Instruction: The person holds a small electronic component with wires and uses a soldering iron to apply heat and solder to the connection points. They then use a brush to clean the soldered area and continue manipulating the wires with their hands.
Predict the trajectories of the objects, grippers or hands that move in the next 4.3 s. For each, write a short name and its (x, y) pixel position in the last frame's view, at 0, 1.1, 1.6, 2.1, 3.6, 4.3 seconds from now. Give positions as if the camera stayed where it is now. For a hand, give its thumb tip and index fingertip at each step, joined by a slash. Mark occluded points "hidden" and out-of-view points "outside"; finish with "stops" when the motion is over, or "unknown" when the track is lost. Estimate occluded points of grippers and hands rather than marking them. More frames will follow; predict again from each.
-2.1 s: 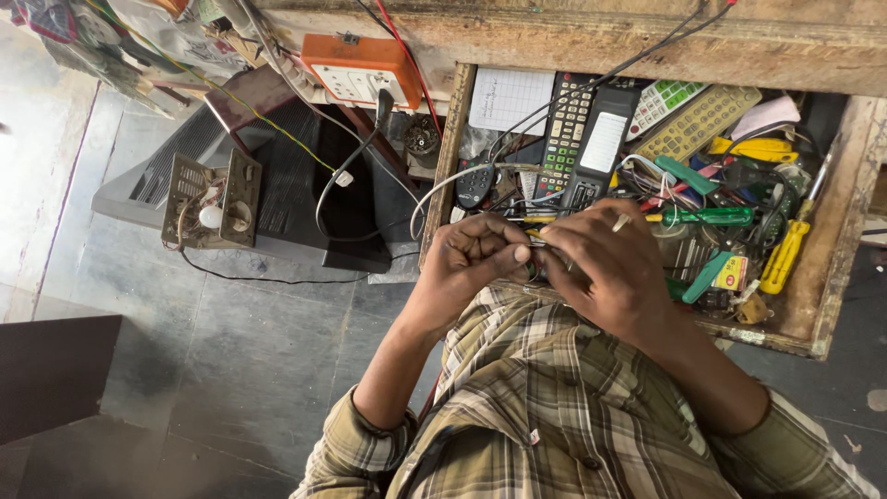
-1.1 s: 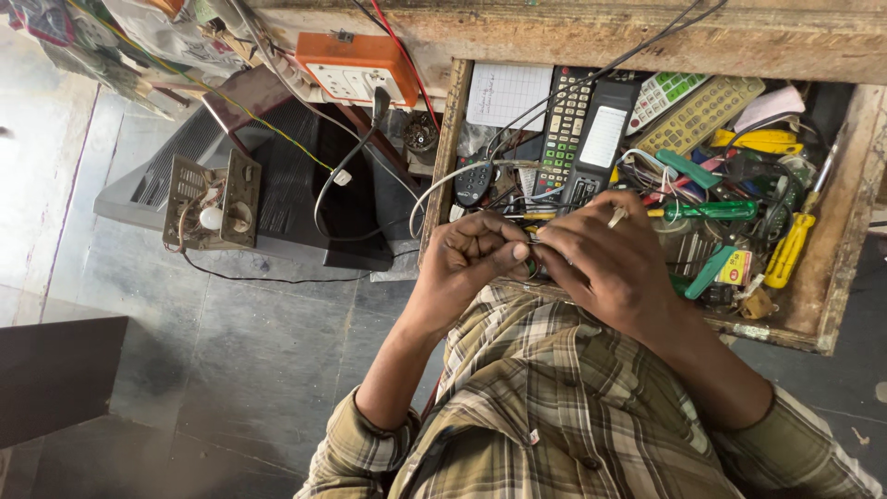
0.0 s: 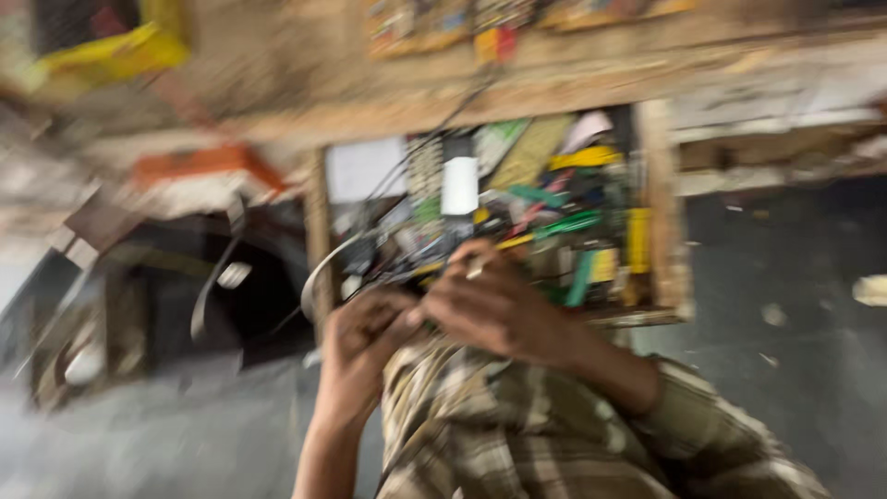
left hand: (415, 320)/(415, 311) (386, 323)/(388, 316) (401, 304)/(402, 294) (425, 284)/(422, 279) (429, 297)/(428, 293) (425, 298)/(423, 291)
right hand: (435, 324)/(428, 307) outside unknown

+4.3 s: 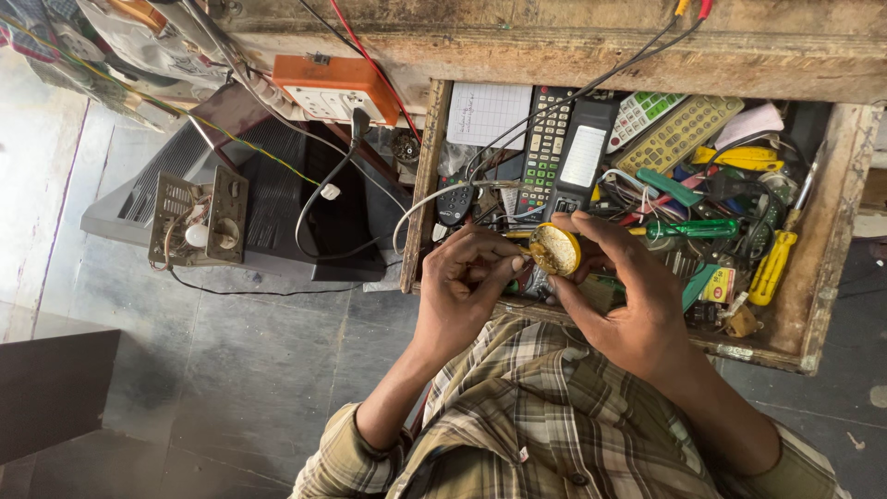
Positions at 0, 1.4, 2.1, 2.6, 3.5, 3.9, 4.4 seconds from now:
small round yellow flux tin: (554, 249) (558, 254) outside outside hidden hidden hidden
black-handled soldering iron: hidden hidden hidden hidden (798, 243) (689, 211) (667, 210)
left hand: (518, 262)/(519, 254) (521, 268)/(522, 260) (493, 266)/(490, 257) (518, 261)/(515, 256) (518, 255)/(517, 250) (527, 264)/(526, 256) (530, 262)/(529, 256)
right hand: (554, 281)/(578, 212) (556, 287)/(582, 218) outside outside (841, 201)/(823, 204) (772, 200)/(743, 210) (739, 186)/(720, 203)

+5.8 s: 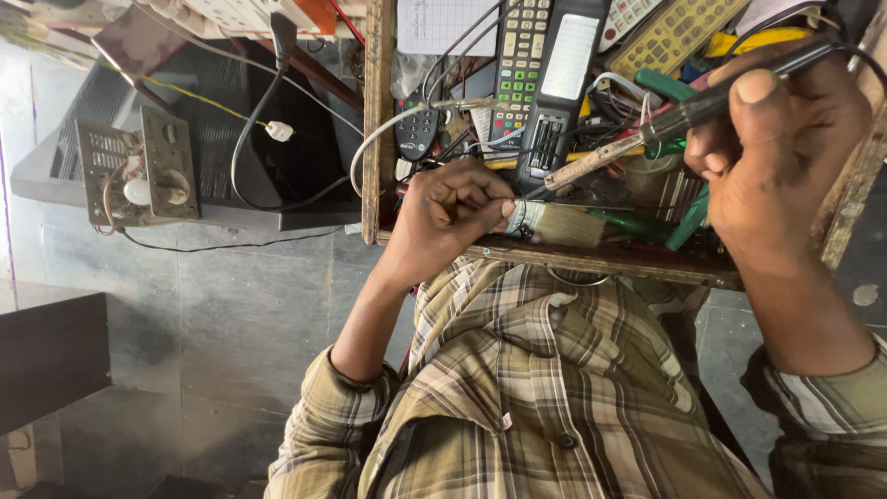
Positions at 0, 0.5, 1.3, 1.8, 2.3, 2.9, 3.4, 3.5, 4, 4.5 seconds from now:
black-handled soldering iron: (672, 122) (672, 124) (672, 125) (679, 122) (678, 125) (684, 125) (680, 125) (679, 126) (688, 130) outside
left hand: (509, 208)/(506, 200) (509, 208)/(506, 200) (510, 208)/(508, 199) (511, 208)/(508, 201) (512, 209)/(510, 196) (512, 210)/(508, 199) (511, 210)/(509, 198) (510, 211)/(508, 199) (506, 210)/(507, 197) (404, 207)/(401, 206)
right hand: (752, 79)/(717, 106) (748, 87)/(711, 108) (746, 89)/(713, 109) (752, 85)/(720, 98) (748, 82)/(716, 111) (764, 88)/(726, 105) (756, 89)/(720, 109) (753, 91)/(718, 111) (766, 89)/(730, 110) outside

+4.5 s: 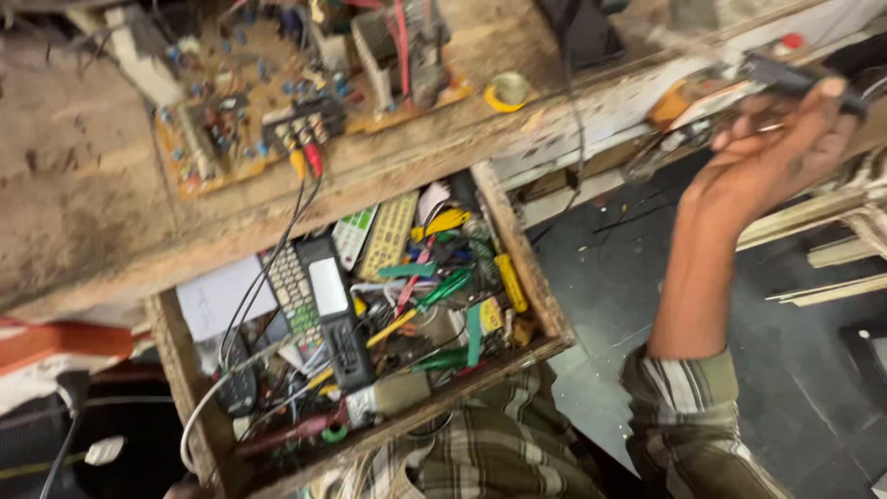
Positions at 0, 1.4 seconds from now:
left hand: (243, 460)/(240, 461) outside
right hand: (836, 102)/(811, 99) (465, 234)/(464, 230)

